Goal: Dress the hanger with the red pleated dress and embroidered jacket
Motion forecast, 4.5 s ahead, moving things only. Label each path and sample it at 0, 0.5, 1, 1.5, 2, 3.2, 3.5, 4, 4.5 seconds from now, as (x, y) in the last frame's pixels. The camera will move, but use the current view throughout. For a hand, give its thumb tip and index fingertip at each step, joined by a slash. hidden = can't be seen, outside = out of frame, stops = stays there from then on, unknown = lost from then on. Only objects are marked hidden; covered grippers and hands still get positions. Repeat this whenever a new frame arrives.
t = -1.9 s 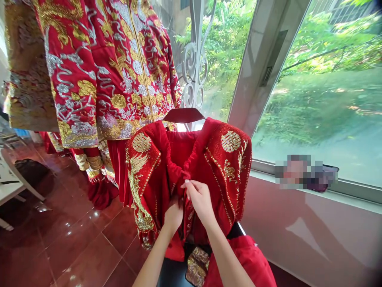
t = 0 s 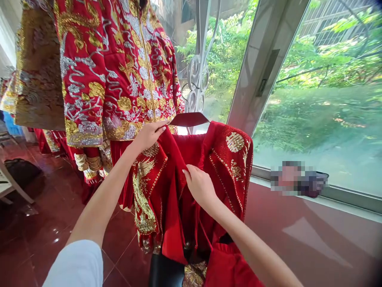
left hand: (165, 129)/(171, 121) (179, 155)/(177, 164) (177, 162)/(173, 161) (177, 162)/(176, 164) (183, 178)/(172, 170) (190, 208)/(194, 213) (184, 209)/(181, 200) (182, 186)/(179, 184) (181, 187)/(177, 183)
right hand: (186, 171)/(184, 173) (199, 185)/(195, 189) (185, 189)/(180, 190) (190, 182)/(191, 195) (190, 188)/(192, 201) (185, 187)/(183, 195) (184, 191)/(184, 199) (186, 193)/(185, 199) (186, 194)/(186, 200)

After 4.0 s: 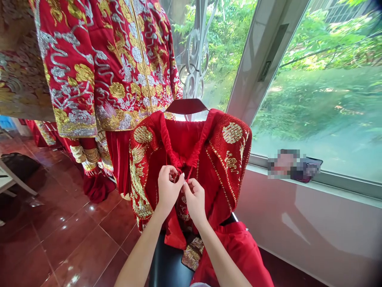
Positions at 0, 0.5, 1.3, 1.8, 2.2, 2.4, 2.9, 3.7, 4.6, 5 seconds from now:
left hand: (180, 174)/(177, 173) (179, 175)/(174, 171) (169, 186)/(169, 194) (197, 173)/(188, 184) (134, 140)/(130, 149) (134, 141)/(132, 149) (172, 142)/(174, 142) (167, 144)/(167, 144) (188, 131)/(187, 131) (177, 136)/(177, 138)
right hand: (183, 181)/(182, 187) (183, 182)/(183, 188) (186, 181)/(190, 190) (196, 177)/(196, 182) (227, 144)/(222, 147) (221, 143)/(217, 146) (193, 138)/(194, 142) (209, 140)/(205, 137) (190, 132)/(181, 115) (190, 133)/(179, 116)

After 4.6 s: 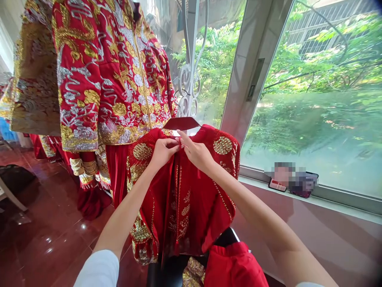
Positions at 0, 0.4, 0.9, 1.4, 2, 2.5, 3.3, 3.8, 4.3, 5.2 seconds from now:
left hand: (183, 146)/(182, 146) (173, 151)/(173, 152) (173, 146)/(171, 143) (172, 145)/(171, 142) (171, 145)/(167, 143) (163, 130)/(157, 136) (154, 131)/(144, 141) (144, 137)/(145, 144) unknown
right hand: (185, 147)/(177, 132) (185, 148)/(175, 133) (191, 142)/(189, 132) (190, 141)/(189, 134) (187, 146)/(190, 143) (205, 127)/(205, 131) (216, 133)/(212, 137) (227, 135)/(223, 142) (240, 134)/(225, 144) (197, 151)/(198, 156)

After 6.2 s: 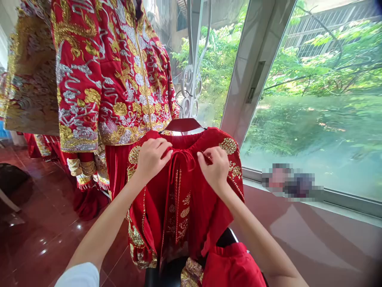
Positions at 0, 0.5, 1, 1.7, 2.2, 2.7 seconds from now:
left hand: (172, 150)/(172, 147) (182, 153)/(182, 155) (181, 153)/(183, 156) (176, 151)/(173, 156) (160, 140)/(157, 138) (153, 129)/(150, 139)
right hand: (197, 152)/(200, 158) (189, 160)/(188, 163) (193, 171)/(194, 178) (209, 140)/(214, 152) (217, 131)/(217, 131) (219, 129)/(221, 141)

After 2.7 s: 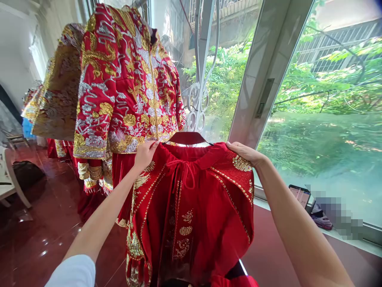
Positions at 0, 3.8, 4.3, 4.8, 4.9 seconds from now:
red pleated dress: (190, 209) (171, 209) stops
red jacket with gold embroidery: (233, 281) (92, 198) (117, 209) (135, 175) (137, 185)
left hand: (158, 140)/(155, 150) (72, 190)/(61, 195) (113, 163)/(115, 160) (130, 157)/(132, 158) (143, 156)/(143, 156)

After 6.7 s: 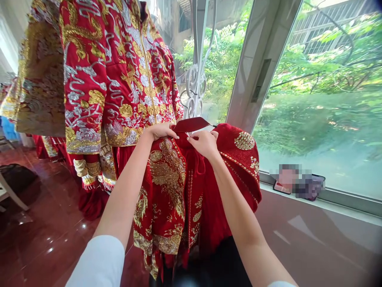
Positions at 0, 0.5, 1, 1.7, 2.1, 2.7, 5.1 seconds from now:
red pleated dress: (215, 187) (216, 188) (215, 192) (210, 184) (207, 185) (211, 188) (206, 181)
dark wooden hanger: (192, 124) (192, 124) (193, 124) (201, 124) (201, 124) (201, 128) (203, 130)
left hand: (179, 139)/(187, 133) (180, 136)/(185, 133) (186, 129)/(187, 123) (191, 130)/(198, 121) (195, 126)/(200, 123) (199, 128)/(210, 125) (204, 118)/(207, 114)
right hand: (189, 138)/(189, 144) (190, 134)/(192, 141) (196, 134)/(189, 136) (197, 135)/(192, 138) (194, 134)/(193, 134) (207, 130)/(203, 133) (209, 131)/(210, 135)

